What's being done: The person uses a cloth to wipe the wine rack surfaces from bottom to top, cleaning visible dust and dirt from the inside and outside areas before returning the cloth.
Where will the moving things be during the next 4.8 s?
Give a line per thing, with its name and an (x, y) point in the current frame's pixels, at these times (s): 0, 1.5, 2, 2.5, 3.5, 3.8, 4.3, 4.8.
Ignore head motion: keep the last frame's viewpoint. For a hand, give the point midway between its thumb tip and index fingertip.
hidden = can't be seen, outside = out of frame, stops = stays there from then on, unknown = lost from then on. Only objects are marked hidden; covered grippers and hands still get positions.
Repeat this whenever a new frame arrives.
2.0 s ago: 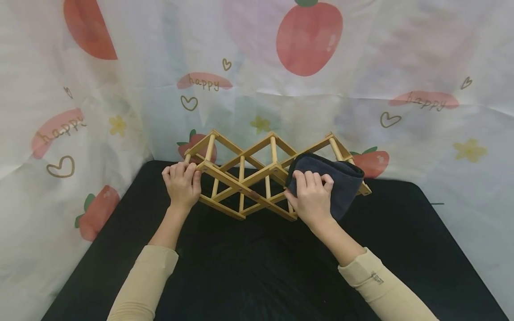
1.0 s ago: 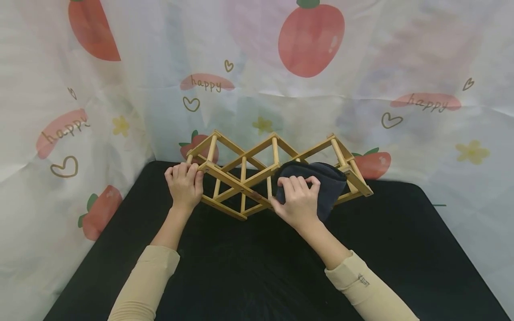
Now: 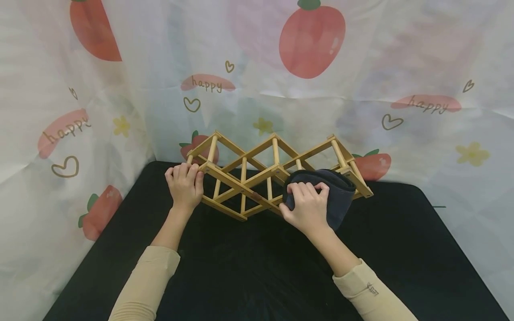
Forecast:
dark blue cloth: (321, 195) (303, 203) (288, 207) (283, 203) (283, 203) (284, 205) (288, 209) (278, 206)
right hand: (295, 194) (279, 211) (265, 207) (263, 198) (261, 196) (263, 199) (262, 208) (256, 205)

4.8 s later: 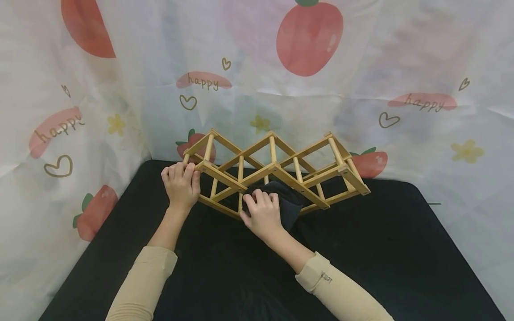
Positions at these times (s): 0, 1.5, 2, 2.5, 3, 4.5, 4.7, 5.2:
dark blue cloth: (275, 204) (271, 200) (285, 210) (272, 201) (276, 206) (316, 230) (331, 237) (376, 250)
right hand: (254, 203) (248, 199) (261, 207) (247, 199) (252, 202) (296, 225) (307, 227) (347, 231)

